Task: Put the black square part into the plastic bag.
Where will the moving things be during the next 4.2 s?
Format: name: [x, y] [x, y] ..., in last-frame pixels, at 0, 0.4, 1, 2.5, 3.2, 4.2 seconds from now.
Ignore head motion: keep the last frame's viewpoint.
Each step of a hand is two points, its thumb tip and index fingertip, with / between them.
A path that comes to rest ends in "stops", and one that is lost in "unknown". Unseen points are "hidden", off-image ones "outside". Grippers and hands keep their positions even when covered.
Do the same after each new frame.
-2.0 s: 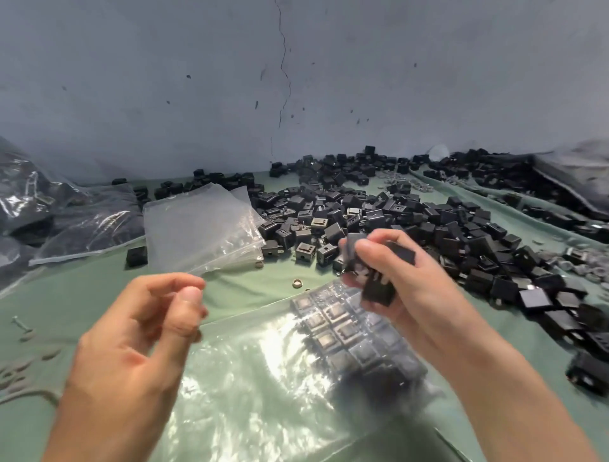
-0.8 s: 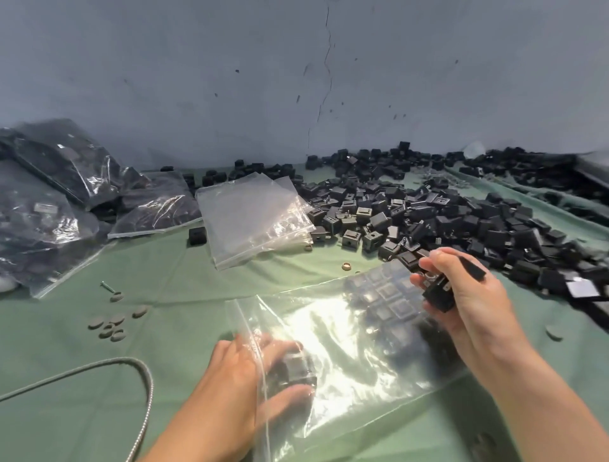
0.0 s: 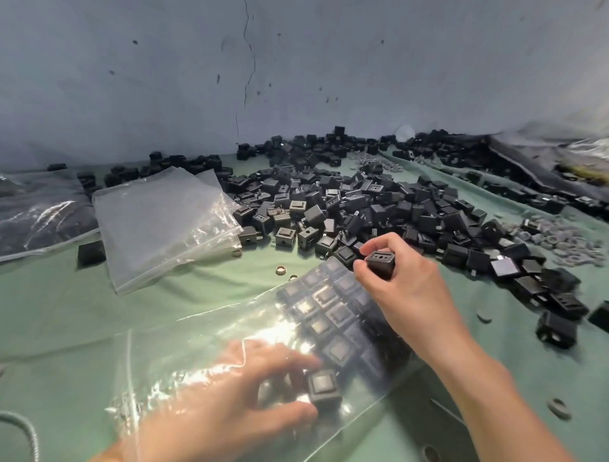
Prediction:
black square part: [324, 388] [332, 392] [343, 392] [362, 376] stops
handful of black square parts: [381, 264] [388, 269] [387, 272] [353, 236] [387, 245] outside
left hand: [323, 401]/[334, 363] [326, 396]/[338, 365] [350, 416]/[352, 375] [85, 296]/[95, 320] [72, 286]/[85, 313] [292, 440]/[279, 358]
right hand: [355, 262]/[362, 257] [363, 267]/[369, 261] [363, 268]/[371, 264] [339, 242]/[341, 219] [365, 260]/[372, 256] [248, 364]/[216, 377]

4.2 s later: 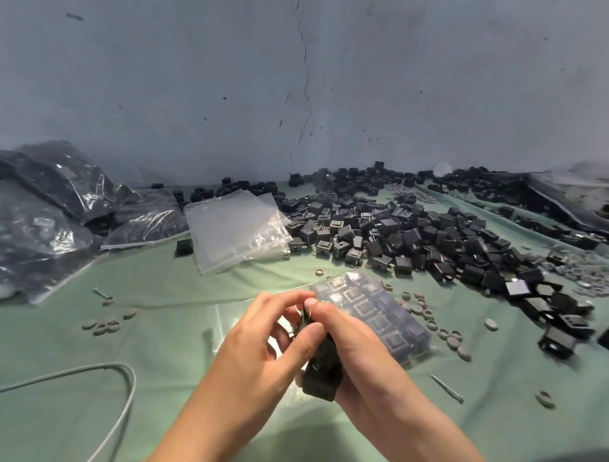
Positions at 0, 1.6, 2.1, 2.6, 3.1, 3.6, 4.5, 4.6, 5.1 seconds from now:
clear zip bag with black parts: [328, 324] [296, 352] [301, 349] [306, 345] [310, 342] [339, 329] [308, 345] stops
handful of black square parts: [322, 367] [355, 289] [373, 288] [390, 288] [408, 288] [333, 359] [385, 318] [388, 314] [390, 294]
black square part: [303, 329] [235, 340] [261, 324] [283, 310] [303, 297] stops
black square part: hidden hidden hidden hidden hidden [314, 317] [249, 332] [253, 329] [281, 335]
left hand: [323, 331]/[319, 297] [250, 343]/[242, 330] unknown
right hand: [300, 300]/[280, 310] [349, 262]/[347, 255] unknown

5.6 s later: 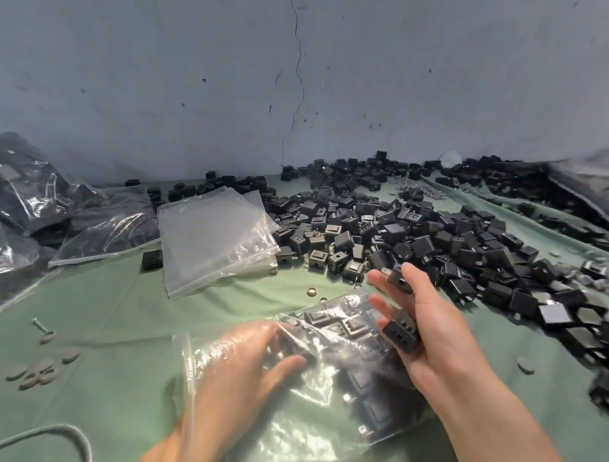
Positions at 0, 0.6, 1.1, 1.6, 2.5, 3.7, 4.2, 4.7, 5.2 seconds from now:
clear zip bag with black parts: [300, 381] [297, 408] [298, 453] [287, 414] [286, 396] [301, 388] [301, 388] [301, 388] [296, 385]
handful of black square parts: [402, 319] [360, 397] [368, 379] [375, 362] [407, 290] [409, 284] [429, 275] [324, 385] [400, 364]
black square part: [400, 279] [329, 313] [194, 381] [206, 402] [304, 371] [317, 372] [317, 372] hidden hidden
black square part: hidden hidden hidden hidden hidden hidden [408, 274] [245, 423] [207, 428]
black square part: hidden hidden hidden hidden hidden hidden hidden [318, 405] [393, 376]
left hand: [314, 353]/[309, 340] [172, 373]/[197, 363] [161, 380]/[195, 382] [216, 403]/[225, 402] [321, 386]/[317, 366] [141, 342]/[172, 321] [166, 345]/[201, 323] [254, 401]/[238, 365] [215, 436]/[223, 411]
right hand: [401, 261]/[382, 269] [319, 326]/[331, 300] outside/[216, 425] [382, 339]/[377, 327] [395, 280]/[401, 271] [393, 292]/[406, 280] [437, 249]/[433, 262] [327, 353]/[306, 355] [416, 328]/[384, 323]

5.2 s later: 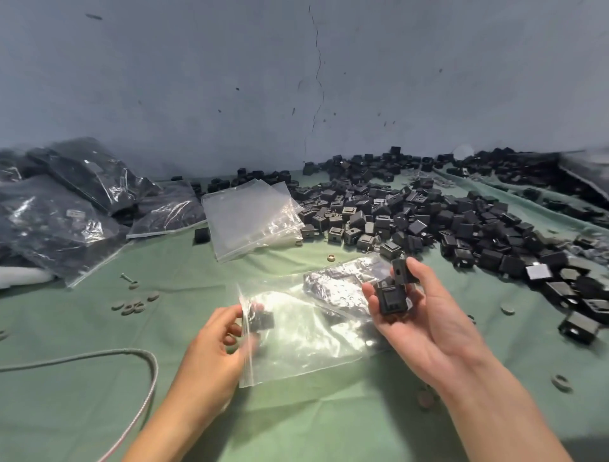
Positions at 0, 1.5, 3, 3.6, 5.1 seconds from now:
clear zip bag with black parts: [319, 319] [315, 327] [305, 327] [332, 310] [316, 325]
handful of black square parts: [396, 290] [409, 255] [387, 285] [333, 271] [413, 255]
black square part: [261, 321] [340, 328] [346, 320] hidden hidden
black square part: [391, 298] [406, 262] [381, 294] [312, 305] [318, 324]
left hand: [263, 338]/[269, 318] [335, 336]/[321, 304] [227, 308]/[238, 313] [326, 308]/[325, 290] [304, 361]/[317, 308]
right hand: [405, 258]/[386, 266] [417, 224]/[406, 238] [397, 252]/[373, 265] [334, 259]/[318, 275] [421, 234]/[405, 246]

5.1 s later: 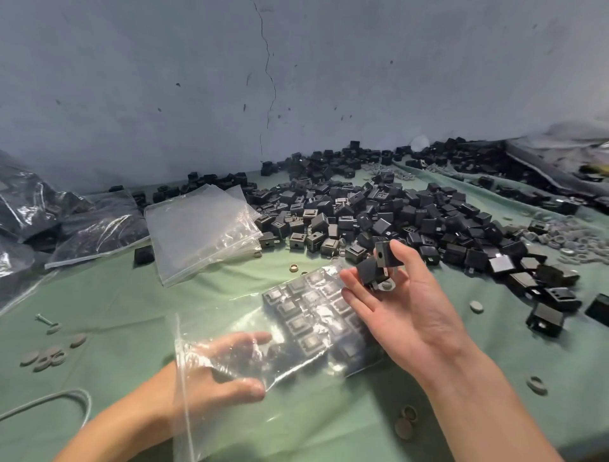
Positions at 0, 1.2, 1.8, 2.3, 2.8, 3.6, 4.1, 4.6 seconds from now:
clear zip bag with black parts: [276, 357] [272, 348] [322, 327] stops
handful of black square parts: [378, 264] [373, 262] [357, 270] [406, 240] [408, 238] [411, 259] [354, 287] [287, 320]
black square part: [278, 357] [296, 356] hidden hidden hidden hidden hidden hidden
black square part: hidden hidden hidden hidden hidden [268, 206] [281, 274] [176, 285]
black square part: hidden hidden hidden hidden hidden [283, 209] [323, 321] [289, 348]
left hand: [261, 409]/[276, 336] [305, 364]/[277, 372] [120, 297]/[142, 321] [341, 250]/[325, 208] [340, 235]/[328, 220] [274, 188]/[288, 195] [282, 261]/[288, 245] [197, 280]/[162, 255]
right hand: [384, 241]/[368, 254] [376, 238]/[364, 253] [358, 245]/[354, 261] [418, 221]/[402, 230] [424, 220]/[404, 227] [427, 242]/[409, 251] unknown

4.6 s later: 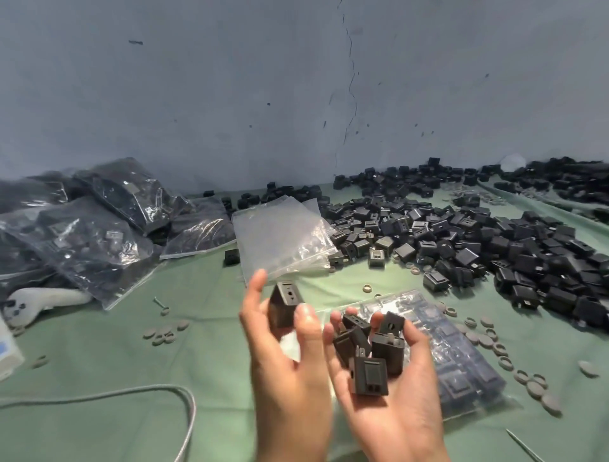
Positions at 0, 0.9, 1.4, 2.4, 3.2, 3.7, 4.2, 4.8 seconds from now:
clear zip bag with black parts: [390, 367] [347, 381] [345, 380] [345, 380] [348, 380] [344, 386] [363, 389] [363, 389]
handful of black square parts: [369, 348] [422, 321] [417, 318] [439, 317] [421, 297] [412, 312] [412, 350] [404, 328]
black square part: [285, 305] [283, 361] [290, 362] [300, 355] [318, 339] hidden hidden hidden
black square part: [369, 376] [425, 347] [419, 342] [441, 340] [422, 321] [415, 338] [413, 380] [241, 368]
left hand: [303, 303]/[274, 276] [299, 360]/[296, 342] [277, 347]/[287, 326] [296, 371]/[300, 366] [322, 346]/[325, 320] [316, 334]/[312, 353] [349, 341]/[346, 343] [237, 362]/[238, 354]
right hand: [394, 321]/[381, 311] [440, 287]/[416, 290] [432, 287]/[410, 288] [454, 283]/[431, 285] [432, 266]/[412, 269] [427, 280]/[405, 283] [431, 312]/[409, 315] [420, 301]/[401, 303]

